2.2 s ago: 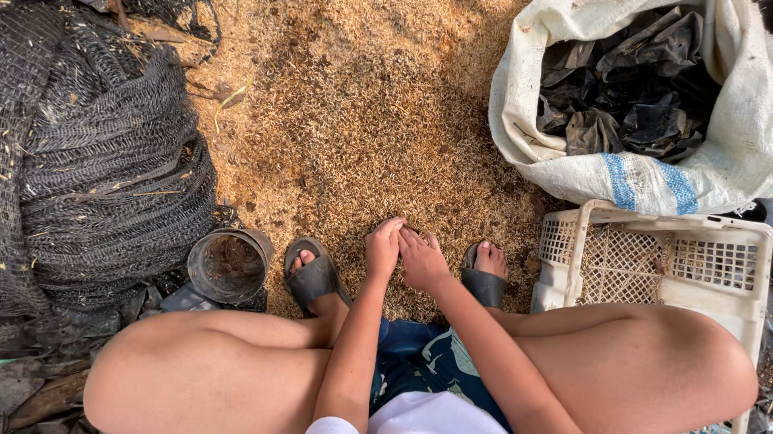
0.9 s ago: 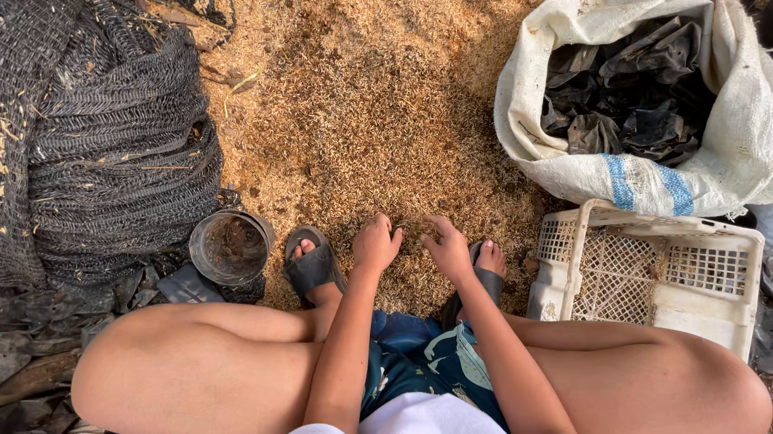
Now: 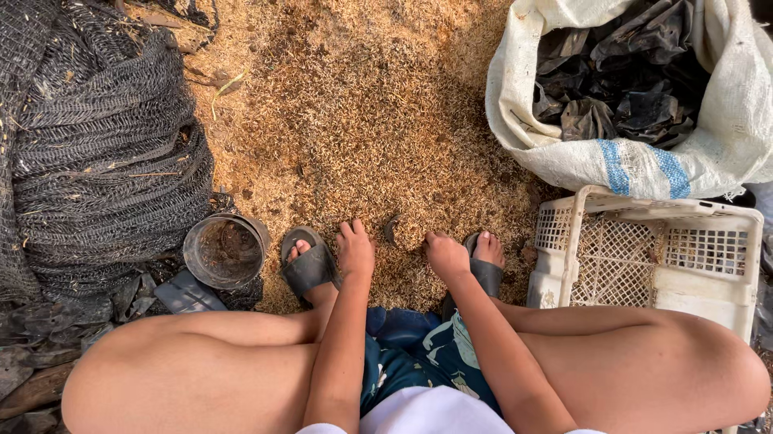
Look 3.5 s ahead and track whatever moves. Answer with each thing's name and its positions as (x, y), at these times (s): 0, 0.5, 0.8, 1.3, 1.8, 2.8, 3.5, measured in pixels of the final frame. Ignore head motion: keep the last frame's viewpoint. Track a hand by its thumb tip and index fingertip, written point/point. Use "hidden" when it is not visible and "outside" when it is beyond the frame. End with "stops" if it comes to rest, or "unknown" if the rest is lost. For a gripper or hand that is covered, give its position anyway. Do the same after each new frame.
left hand: (374, 243)/(358, 226) (383, 230)/(371, 219) (402, 222)/(395, 206) (407, 226)/(396, 199) (385, 219)/(376, 212) (378, 243)/(361, 201) (362, 215)/(358, 206)
right hand: (427, 245)/(431, 242) (431, 230)/(435, 237) (432, 230)/(442, 221) (413, 219)/(410, 216) (428, 214)/(429, 216) (437, 211)/(434, 204) (426, 197)/(423, 190)

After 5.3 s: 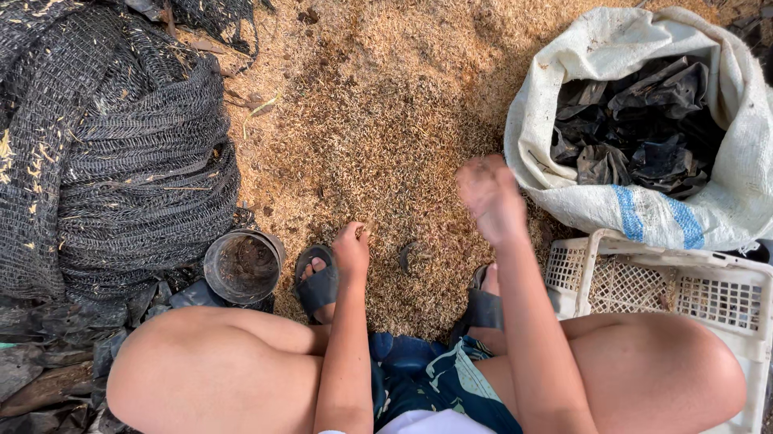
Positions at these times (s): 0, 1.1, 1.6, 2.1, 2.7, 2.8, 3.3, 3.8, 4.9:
left hand: (366, 231)/(360, 223) (411, 250)/(405, 250) (409, 254)/(401, 265) (405, 264)/(401, 272) (416, 272)/(414, 295) (416, 272)/(417, 290) (404, 269)/(402, 288) (430, 252)/(431, 247) (416, 247)/(408, 249)
right hand: (491, 172)/(474, 170) (418, 295)/(416, 257) (436, 279)/(416, 259) (414, 271)/(415, 264) (428, 272)/(428, 264) (422, 272)/(420, 265) (415, 268)/(411, 263) (448, 284)/(450, 273) (424, 282)/(423, 255)

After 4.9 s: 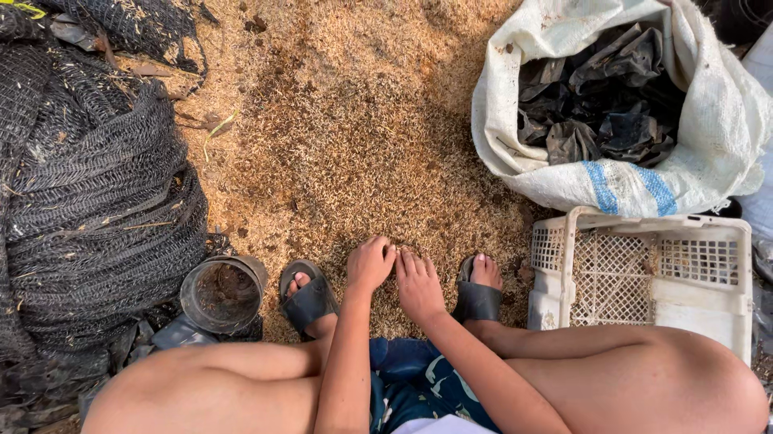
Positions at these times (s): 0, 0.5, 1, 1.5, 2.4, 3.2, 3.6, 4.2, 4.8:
small black plastic planting bag: (395, 253) (388, 251) (401, 260) (398, 256) (405, 251) (403, 240) outside (579, 404) (587, 403)
left hand: (392, 247)/(385, 250) (387, 243)/(380, 246) (399, 244)/(396, 240) (387, 248)/(388, 239) (399, 242)/(391, 230) (385, 238)/(376, 220) (316, 223)/(317, 203) (323, 241)/(329, 227) (329, 242)/(330, 233)
right hand: (405, 280)/(401, 253) (397, 271)/(397, 255) (423, 249)/(415, 233) (406, 258)/(406, 243) (415, 253)/(418, 238) (413, 231)/(407, 210) outside (592, 406)/(582, 388) (641, 358)/(638, 351)

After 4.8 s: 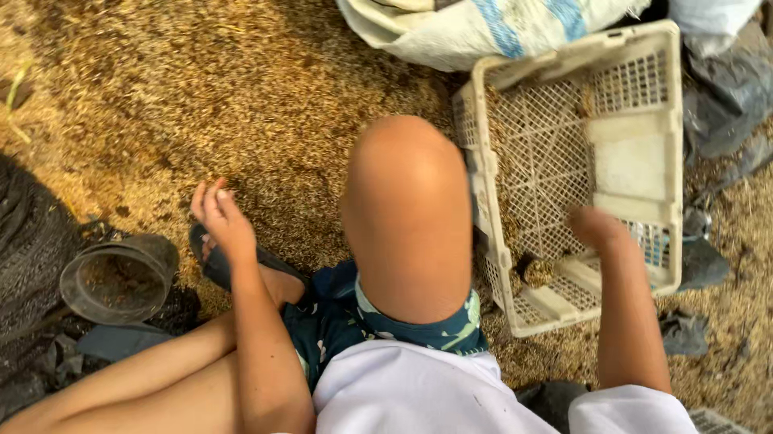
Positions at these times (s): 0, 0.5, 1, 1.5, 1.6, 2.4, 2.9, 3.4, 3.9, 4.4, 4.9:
small black plastic planting bag: hidden hidden outside (255, 127) (265, 143) (216, 182) (226, 176) (307, 163) (306, 158) (294, 171) (298, 174)
left hand: (221, 190)/(221, 180) (218, 196)/(214, 186) (216, 184)/(217, 173) (253, 146)/(210, 119) (259, 150)/(226, 124) (203, 191)/(193, 172) (217, 188)/(205, 170) (300, 176)/(294, 154) (303, 176)/(287, 155) (289, 180)/(277, 156) (298, 181)/(288, 157)
right hand: (571, 211)/(569, 205) outside outside (289, 148)/(269, 148) (302, 163)/(283, 161) (297, 229)/(270, 219) (287, 166)/(264, 124) (323, 141)/(326, 130) (319, 142)/(318, 124) (353, 191)/(339, 171) (302, 178)/(290, 161)

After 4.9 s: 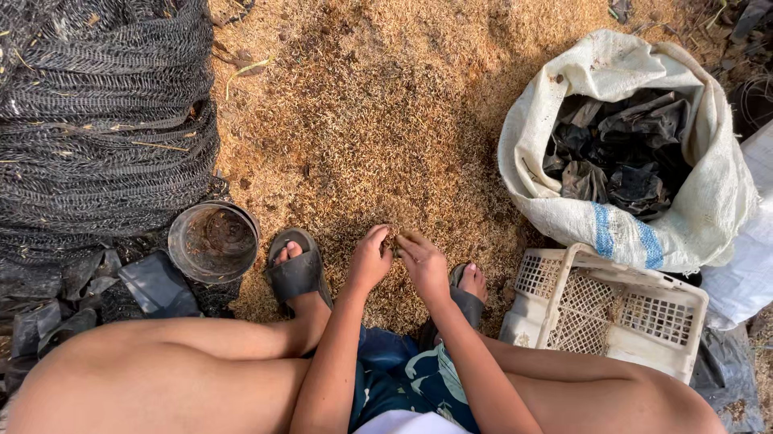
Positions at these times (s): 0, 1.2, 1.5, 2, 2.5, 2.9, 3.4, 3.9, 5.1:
left hand: (387, 248)/(390, 226) (380, 251)/(364, 239) (393, 264)/(385, 273) (383, 264)/(379, 270) (384, 257)/(378, 269) (382, 241)/(377, 243) (382, 242)/(374, 246) (387, 234)/(380, 223) (377, 232)/(386, 229)
right hand: (398, 251)/(398, 233) (418, 252)/(431, 239) (405, 236)/(406, 220) (396, 269)/(392, 261) (398, 267)/(392, 262) (395, 278)/(386, 248) (396, 279)/(385, 255) (392, 273)/(418, 243) (403, 263)/(417, 245)

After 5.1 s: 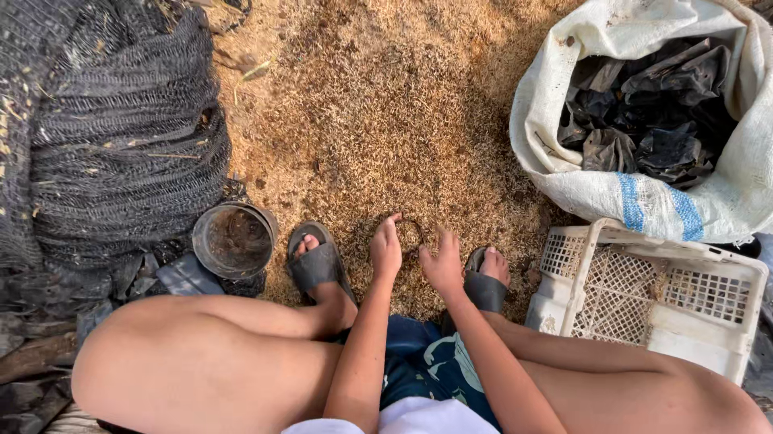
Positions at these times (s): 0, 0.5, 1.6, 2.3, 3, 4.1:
left hand: (390, 221)/(400, 218) (378, 233)/(380, 245) (404, 222)/(411, 218) (390, 235)/(384, 229) (400, 226)/(398, 221) (401, 222)/(387, 218)
right hand: (419, 250)/(432, 232) (411, 234)/(404, 213) (407, 270)/(408, 233) (429, 250)/(424, 220) (416, 248)/(421, 240) (428, 263)/(436, 237)

